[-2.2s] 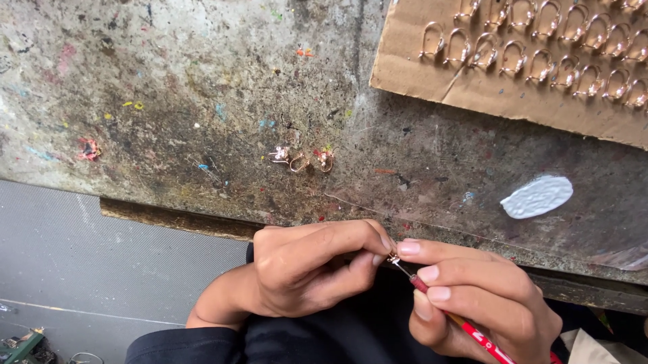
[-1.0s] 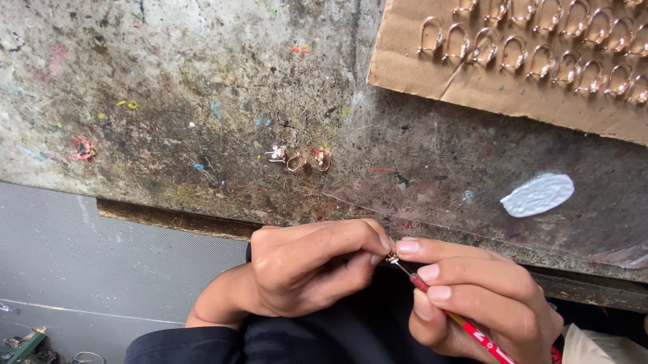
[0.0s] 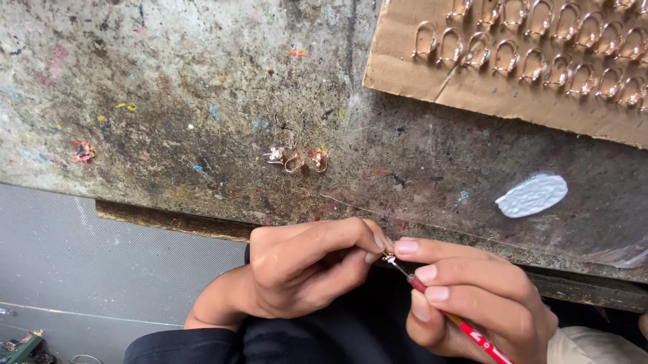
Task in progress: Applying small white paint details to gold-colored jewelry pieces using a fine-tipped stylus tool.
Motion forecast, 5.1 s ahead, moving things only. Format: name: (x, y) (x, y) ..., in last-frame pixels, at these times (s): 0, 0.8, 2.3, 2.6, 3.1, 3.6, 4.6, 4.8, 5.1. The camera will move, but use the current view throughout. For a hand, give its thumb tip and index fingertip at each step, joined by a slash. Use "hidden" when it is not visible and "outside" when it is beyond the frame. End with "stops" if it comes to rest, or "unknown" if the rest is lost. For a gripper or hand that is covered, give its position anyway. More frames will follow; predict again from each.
red fine-tipped stylus: (458, 323) (458, 322) outside outside outside outside (579, 341) (601, 315) (590, 308)
gold hook earring: (388, 258) (388, 259) outside outside outside outside outside stops
gold hook earring: (274, 155) (274, 155) (274, 155) (274, 155) (274, 155) (274, 155) (361, 231) (376, 244) (396, 262)
right hand: (414, 297)/(441, 294) (414, 294)/(439, 294) (509, 351)/(514, 351) outside/(532, 359) outside/(538, 363) outside/(532, 357) (549, 309)/(575, 321) (580, 274)/(590, 293) (568, 273)/(578, 295)

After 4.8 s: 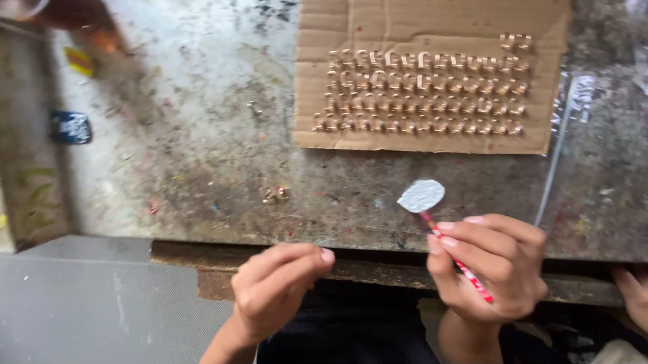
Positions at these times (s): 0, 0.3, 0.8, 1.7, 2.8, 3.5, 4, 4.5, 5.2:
red fine-tipped stylus: (455, 258) (452, 257) (446, 255) (448, 256) (395, 282) stops
gold hook earring: (330, 250) (348, 263) (347, 266) (346, 259) stops
left hand: (317, 261)/(325, 258) (341, 262)/(341, 254) (340, 264)/(336, 260) (340, 254)/(332, 252) (332, 249)/(331, 242) stops
right hand: (436, 234)/(445, 245) (435, 237)/(444, 250) (430, 238)/(438, 248) (433, 247)/(447, 257) (358, 262)/(371, 265) stops

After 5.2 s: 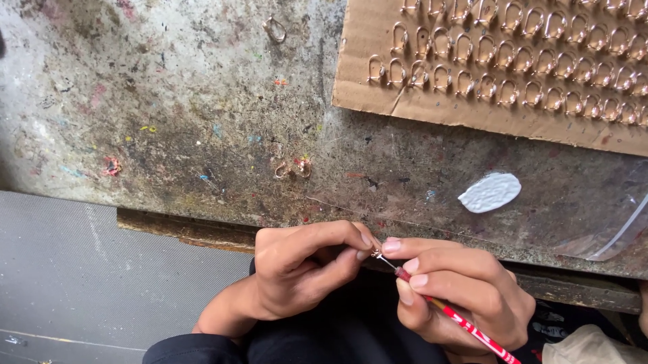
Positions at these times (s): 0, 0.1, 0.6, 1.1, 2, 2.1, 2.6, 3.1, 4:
red fine-tipped stylus: (449, 310) (449, 310) (448, 309) (445, 310) (442, 310) (442, 310) (441, 325) (566, 276) (582, 290)
gold hook earring: (375, 254) (375, 254) (375, 254) (374, 255) (373, 255) (373, 256) (371, 257) (371, 267) (376, 252)
left hand: (361, 249)/(362, 241) (360, 248)/(361, 242) (360, 248)/(361, 242) (359, 251)/(363, 243) (359, 252)/(362, 243) (359, 252)/(362, 243) (359, 254)/(361, 247) (361, 256)/(362, 261) (369, 246)/(363, 241)
right hand: (401, 279)/(419, 279) (401, 278)/(417, 279) (401, 280)/(419, 277) (400, 283)/(415, 282) (398, 282)/(414, 282) (399, 281)/(416, 281) (405, 303)/(425, 303) (547, 235)/(564, 253) (559, 266)/(586, 274)

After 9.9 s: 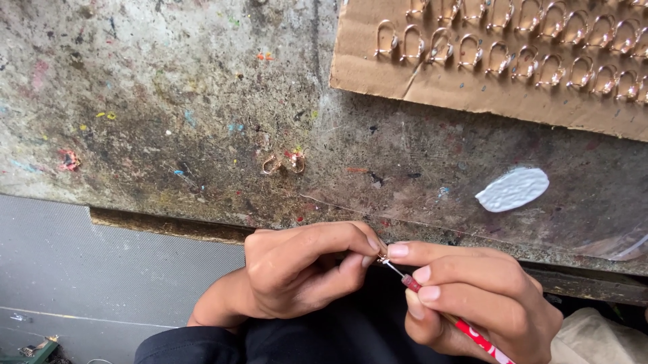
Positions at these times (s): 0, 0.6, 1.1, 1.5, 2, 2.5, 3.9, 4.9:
left hand: (363, 260)/(368, 242) (361, 257)/(365, 241) (360, 258)/(364, 244) (357, 255)/(364, 243) (355, 255)/(364, 245) (357, 256)/(366, 243) (358, 257)/(367, 256) (357, 255)/(366, 253)

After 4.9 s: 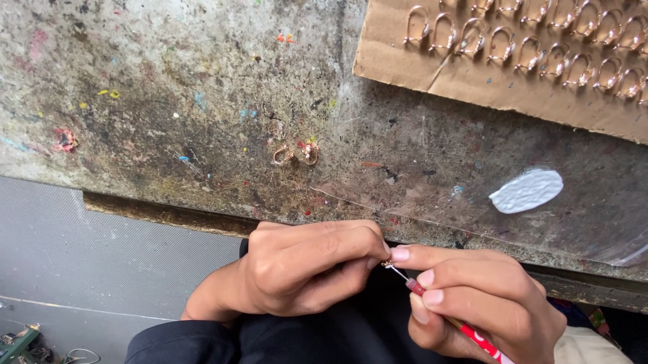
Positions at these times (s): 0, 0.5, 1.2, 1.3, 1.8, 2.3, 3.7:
red fine-tipped stylus: (459, 324) (458, 324) (456, 325) (457, 324) (458, 324) (456, 329) outside
right hand: (412, 296)/(434, 298) (411, 302)/(434, 300) (409, 297)/(429, 303) (411, 299)/(430, 301) (410, 294)/(432, 299) (409, 300)/(429, 304) (541, 356)/(535, 352)

